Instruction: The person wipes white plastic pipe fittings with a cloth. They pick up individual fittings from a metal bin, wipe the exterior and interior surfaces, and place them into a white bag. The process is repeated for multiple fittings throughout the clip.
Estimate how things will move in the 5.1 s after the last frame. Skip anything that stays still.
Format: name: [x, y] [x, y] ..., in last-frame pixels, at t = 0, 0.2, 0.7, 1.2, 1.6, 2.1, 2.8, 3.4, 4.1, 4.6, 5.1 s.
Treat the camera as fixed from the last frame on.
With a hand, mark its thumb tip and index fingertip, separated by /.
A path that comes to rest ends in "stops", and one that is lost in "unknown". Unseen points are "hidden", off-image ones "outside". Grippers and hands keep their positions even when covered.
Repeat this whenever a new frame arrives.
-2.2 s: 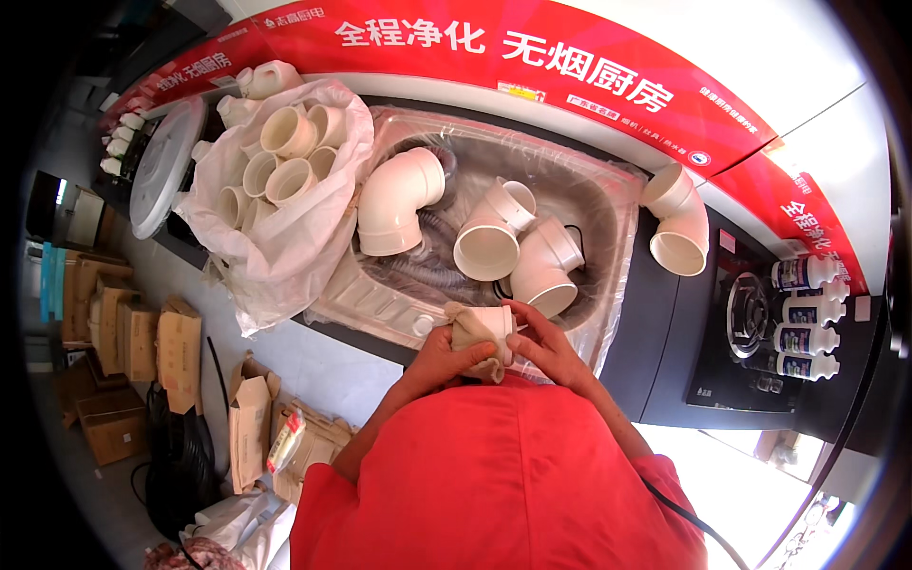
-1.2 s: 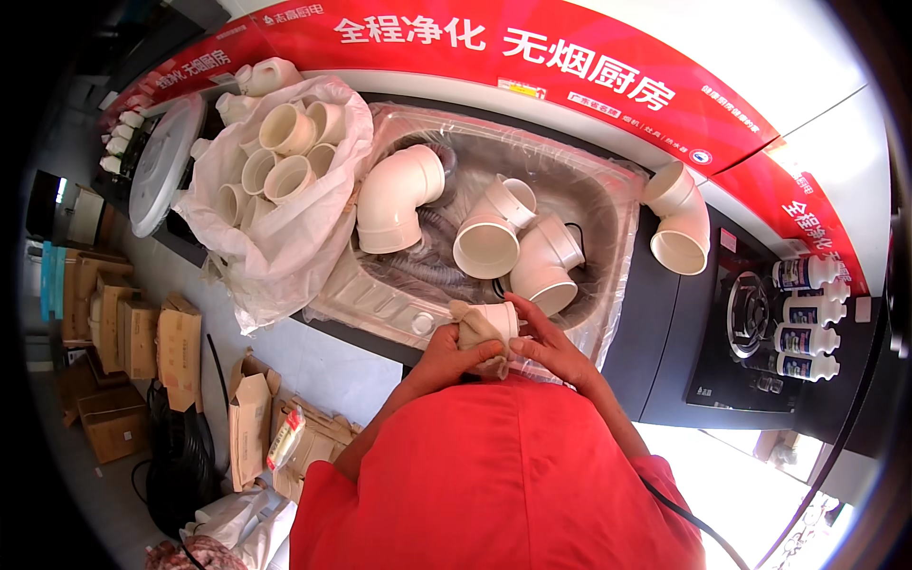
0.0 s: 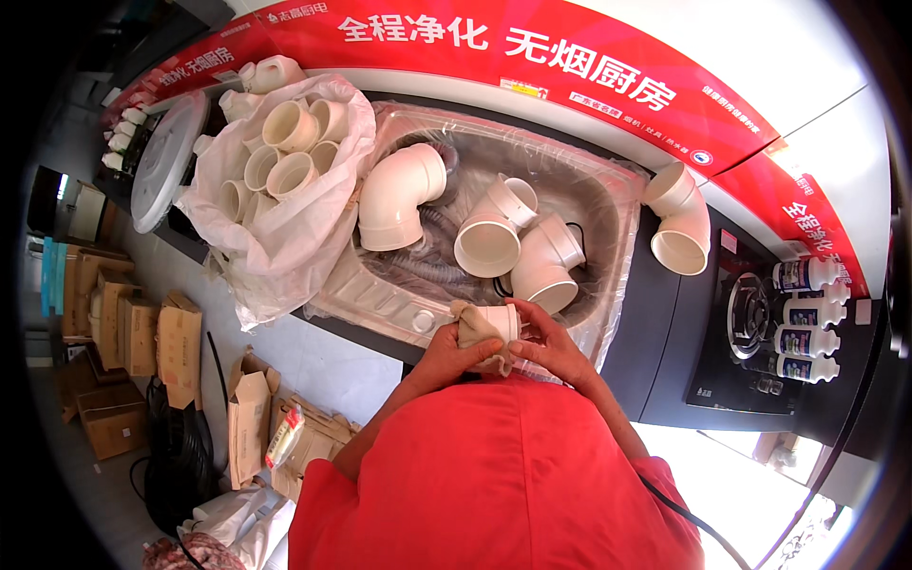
beige cloth: [479, 335] [486, 339] [484, 335] [475, 321] [476, 323] [471, 306] [421, 304] [461, 297] [465, 294] [434, 298] [458, 289]
short white pipe coupling: [496, 328] [500, 331] [499, 328] [495, 312] [494, 311] [540, 293] [558, 294] [499, 292] [539, 283] [545, 283] [513, 288]
left hand: [497, 346]/[500, 334] [503, 353]/[504, 342] [499, 352]/[501, 335] [496, 334]/[496, 318] [497, 340]/[495, 317] [478, 328]/[477, 302] [424, 335]/[416, 305] [473, 317]/[482, 306] [453, 311]/[465, 296] [404, 322]/[417, 304] [494, 343]/[501, 318]
right hand: [514, 343]/[510, 302] [518, 331]/[510, 313] [516, 331]/[509, 300] [514, 328]/[509, 284] [515, 323]/[506, 288] [577, 274]/[532, 279] [611, 268]/[541, 267] [534, 300]/[517, 274] [575, 258]/[518, 262] [594, 255]/[525, 258] [551, 267]/[512, 264]

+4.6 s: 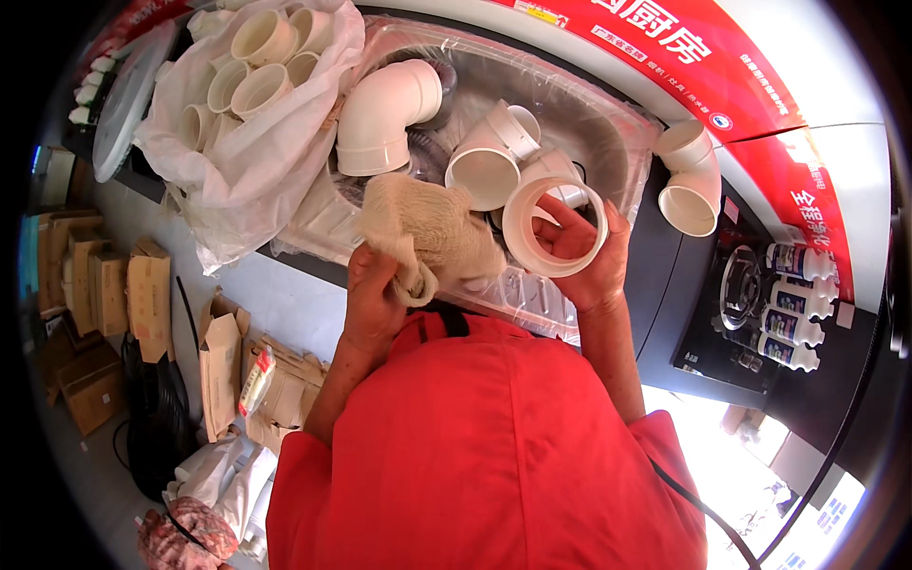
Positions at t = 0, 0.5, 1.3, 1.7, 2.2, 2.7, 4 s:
beige cloth: [425, 232] [454, 222] [459, 247] [463, 245] [475, 231] [431, 228] [456, 235]
short white pipe coupling: [553, 224] [518, 225] [495, 231] [510, 233] [542, 240] [536, 239] [495, 264]
left hand: [389, 261]/[404, 239] [493, 288]/[502, 260] [460, 248]/[475, 236] [481, 271]/[489, 254] [462, 267]/[475, 252] [433, 251]/[431, 209] [465, 245]/[475, 225]
right hand: [612, 199]/[530, 193] [566, 206]/[514, 199] [517, 284]/[535, 189] [529, 261]/[533, 196] [593, 219]/[525, 211] [595, 220]/[520, 221] [518, 289]/[518, 213]

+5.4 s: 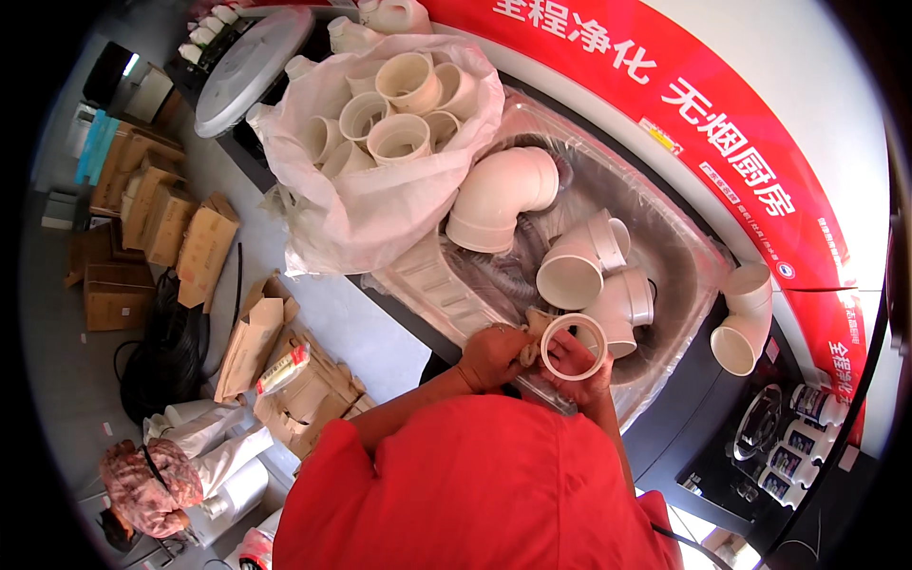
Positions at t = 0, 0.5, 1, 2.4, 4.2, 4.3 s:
short white pipe coupling: [573, 346] [568, 344] [565, 337] [583, 345] [329, 94] [329, 94]
left hand: [532, 361]/[535, 342] [527, 357]/[533, 340] [528, 355]/[531, 337] [567, 335]/[566, 323] [300, 92]/[301, 92] [300, 91]/[301, 91]
right hand: [605, 346]/[549, 332] [605, 344]/[546, 328] [603, 339]/[545, 322] [613, 356]/[571, 326] stops

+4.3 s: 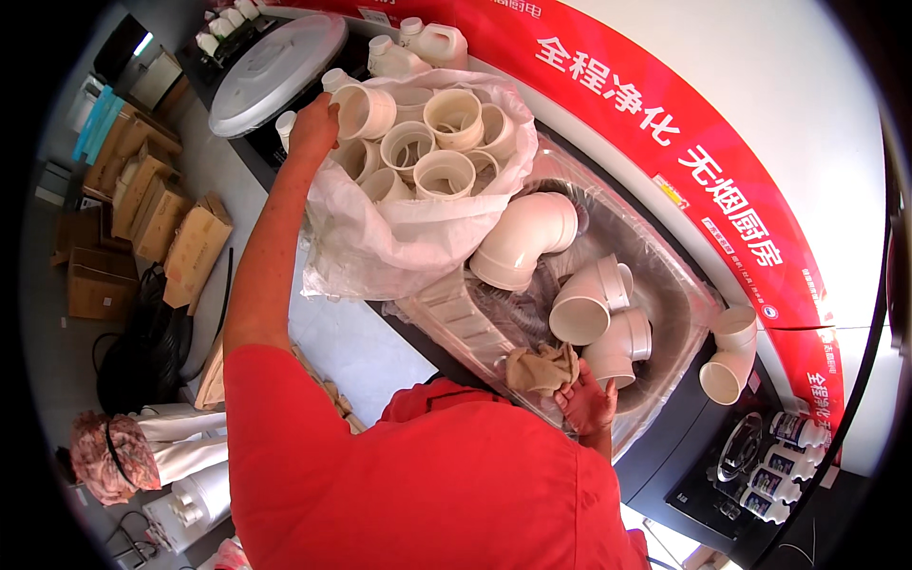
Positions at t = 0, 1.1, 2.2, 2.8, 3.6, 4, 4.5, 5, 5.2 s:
beige cloth: [540, 369] [541, 369] [539, 368] [537, 367] [547, 369] [549, 368] [547, 368] [548, 357] [550, 338]
short white pipe coupling: [621, 279] [621, 279] [621, 279] [621, 279] [621, 279] [621, 279] [620, 281] [653, 277] [634, 298]
left hand: [336, 105]/[335, 105] [346, 107]/[344, 102] [348, 108]/[346, 105] [497, 268]/[506, 231] [544, 371]/[544, 356] [545, 368]/[542, 350] [546, 369]/[541, 352] [546, 345]/[541, 334] [545, 314]/[546, 311]
right hand: [617, 379]/[578, 361] [617, 381]/[580, 361] [616, 380]/[578, 359] [607, 384]/[575, 357] [581, 370]/[581, 352] [634, 301]/[639, 291] [635, 288]/[639, 289] [666, 287]/[668, 289] [650, 306]/[648, 308]

